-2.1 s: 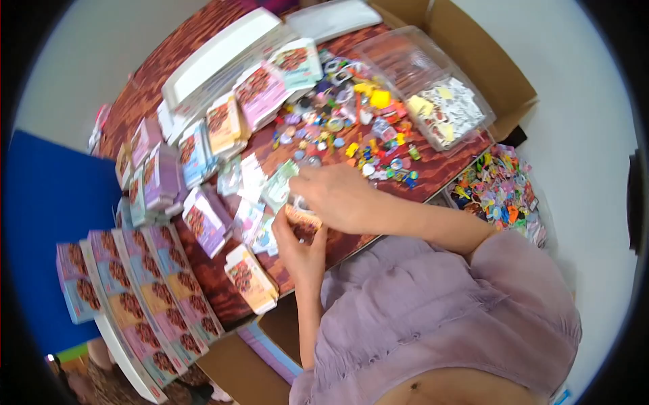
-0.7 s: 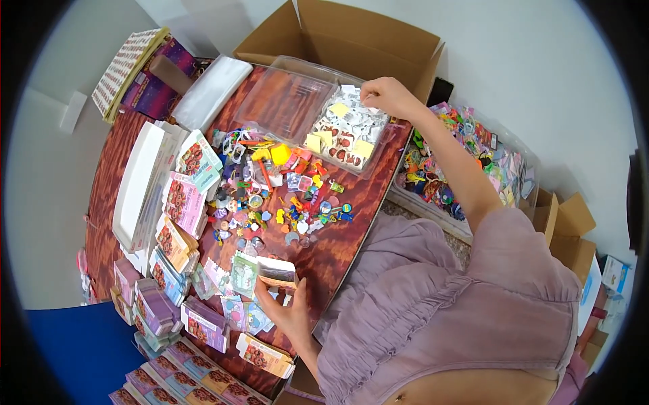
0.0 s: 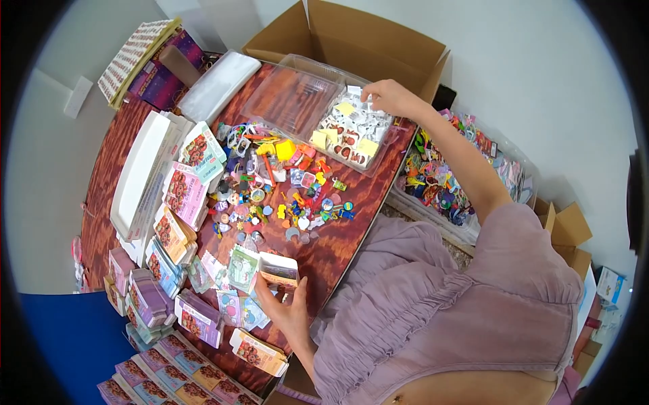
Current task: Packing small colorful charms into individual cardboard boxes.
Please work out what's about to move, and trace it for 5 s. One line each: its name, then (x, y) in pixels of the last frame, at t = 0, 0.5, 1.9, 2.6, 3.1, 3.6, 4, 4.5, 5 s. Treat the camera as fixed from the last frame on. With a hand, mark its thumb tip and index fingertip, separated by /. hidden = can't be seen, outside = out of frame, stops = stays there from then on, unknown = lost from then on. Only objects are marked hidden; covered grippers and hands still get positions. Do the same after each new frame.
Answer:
orange cardboard charm box: (279, 273) (284, 270) (268, 282) (297, 284) (304, 282) (307, 289) (267, 335) (235, 364) (235, 364)
left hand: (304, 281)/(259, 271) (309, 278)/(266, 267) (294, 277)/(258, 283) (294, 288)/(270, 277) (299, 286)/(268, 278) (300, 291)/(280, 277) (257, 344)/(242, 335) (273, 350)/(245, 364) (283, 342)/(244, 353)
right hand: (372, 108)/(368, 102) (368, 98)/(368, 95) (279, 276)/(266, 268) (284, 263)/(278, 262) (286, 264)/(285, 262) (302, 274)/(291, 272) (294, 288)/(278, 285) (262, 345)/(252, 340) (256, 332)/(249, 330)

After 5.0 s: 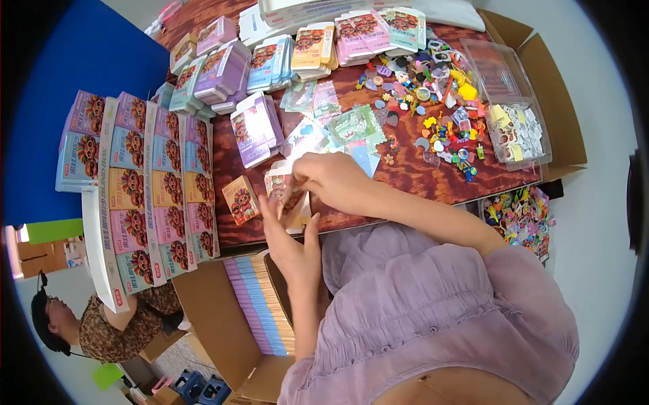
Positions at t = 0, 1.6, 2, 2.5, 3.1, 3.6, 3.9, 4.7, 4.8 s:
orange cardboard charm box: (293, 200) (391, 185) (393, 192) (387, 198) (324, 177) (342, 179) (355, 172) (370, 164) (365, 166)
green cartoon card: (353, 128) (353, 128) (353, 128) (353, 128) (346, 126) (362, 112) (370, 136) hidden hidden
left hand: (317, 219)/(270, 195) (367, 199)/(358, 170) (370, 202)/(353, 169) (367, 204)/(353, 168) (344, 193)/(308, 165) (358, 196)/(322, 170) (367, 187)/(333, 162) (371, 185)/(342, 152) (368, 187)/(342, 154)
right hand: (308, 186)/(305, 178) (393, 170)/(387, 143) (389, 175)/(389, 173) (395, 188)/(385, 178) (350, 136)/(348, 120) (379, 118)/(367, 101) (383, 135)/(390, 114) (407, 113)/(416, 107) (404, 117)/(413, 109)

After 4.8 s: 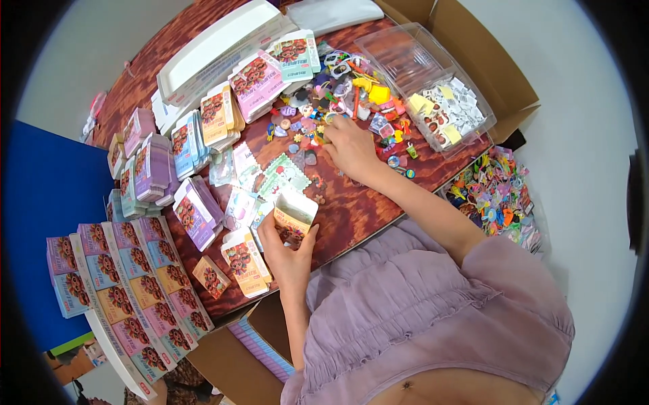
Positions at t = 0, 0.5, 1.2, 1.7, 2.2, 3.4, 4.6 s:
orange cardboard charm box: (292, 221) (294, 221) (338, 218) (330, 216) (335, 219) (345, 205) (318, 214)
small orange and green charm: hidden hidden (318, 192) (306, 196) (306, 196) hidden hidden
pale pink loop charm: hidden hidden hidden (339, 89) (343, 102) (336, 127) hidden
left hand: (311, 230)/(274, 211) (311, 233)/(277, 211) (350, 245)/(326, 203) (343, 237)/(313, 204) (347, 242)/(317, 205) (358, 230)/(337, 189) (337, 221)/(298, 204)
right hand: (324, 146)/(330, 134) (374, 100)/(378, 97) (335, 169)/(337, 168) (346, 108)/(342, 103) (343, 94)/(346, 96) (339, 126)/(339, 124) (331, 194)/(323, 184)

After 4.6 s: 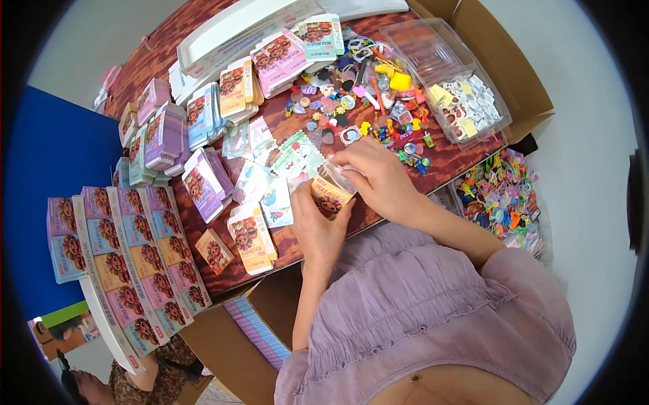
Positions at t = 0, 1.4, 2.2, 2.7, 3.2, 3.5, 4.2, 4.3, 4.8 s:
orange cardboard charm box: (331, 193) (329, 187) (332, 189) (333, 190) (336, 191) (334, 196) (457, 152) (463, 134) (414, 143)
small white cartoon sticker: hidden (493, 97) (483, 99) (486, 99) (486, 96) (482, 96) (463, 111) stops
right hand: (347, 173)/(340, 162) (486, 100)/(483, 98) (477, 102)/(479, 101) (481, 101)/(482, 99) (483, 96)/(481, 90) (480, 97)/(477, 89) (466, 115)/(464, 111) (468, 115)/(466, 108) (463, 117)/(457, 107)

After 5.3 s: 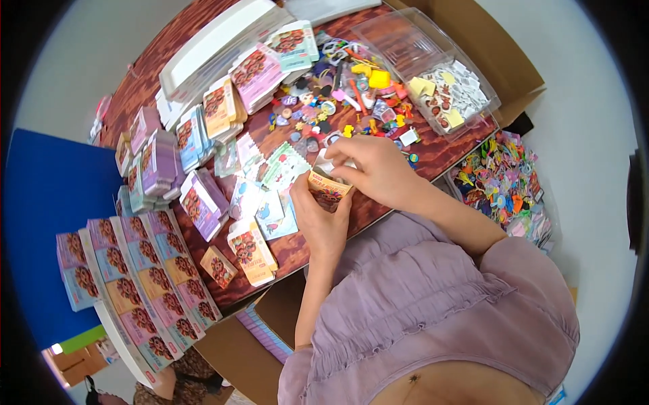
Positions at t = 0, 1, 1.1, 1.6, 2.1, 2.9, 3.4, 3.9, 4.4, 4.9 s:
orange cardboard charm box: (328, 188) (338, 192) (341, 195) (339, 207) (343, 213) (222, 263) (210, 265) stops
orange cardboard charm box: (250, 252) (250, 252) (250, 252) (250, 252) (250, 252) (250, 252) (249, 257) (300, 246) (318, 221) (327, 224)
left hand: (349, 192)/(309, 171) (339, 205)/(304, 183) (339, 209)/(308, 181) (336, 216)/(307, 190) (343, 222)/(310, 189) (217, 269)/(200, 257) (221, 259)/(193, 269) (324, 254)/(312, 226) (303, 225)/(302, 206) (320, 236)/(297, 214)
right hand: (340, 169)/(336, 156) (353, 167)/(345, 162) (353, 171)/(348, 168) (345, 188)/(339, 184) (347, 188)/(346, 187) (307, 212)/(300, 202) (251, 245)/(232, 237) (299, 235)/(292, 232) (317, 201)/(304, 195) (323, 206)/(314, 196)

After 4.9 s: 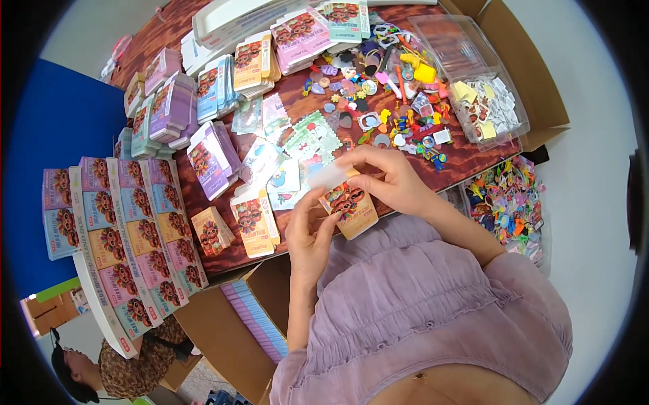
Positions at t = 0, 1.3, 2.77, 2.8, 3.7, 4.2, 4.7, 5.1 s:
orange cardboard charm box: (348, 205) (287, 197) (297, 201) (298, 199) (297, 200) (300, 194) (287, 182) (300, 192)
green scalloped cartoon card: (310, 139) (310, 139) (327, 132) (326, 129) (314, 176) (305, 177) (289, 178) (301, 184)
left hand: (336, 216)/(317, 188) (313, 206)/(265, 178) (314, 211)/(277, 191) (314, 211)/(278, 192) (311, 206)/(273, 183) (317, 202)/(279, 175) (312, 198)/(270, 175) (320, 206)/(283, 183)
right hand: (350, 184)/(343, 172) (308, 175)/(306, 173) (314, 109)/(315, 98) (319, 108)/(318, 98) (314, 154)/(309, 145) (296, 156)/(300, 144) (315, 167)/(308, 158) (360, 195)/(355, 186)

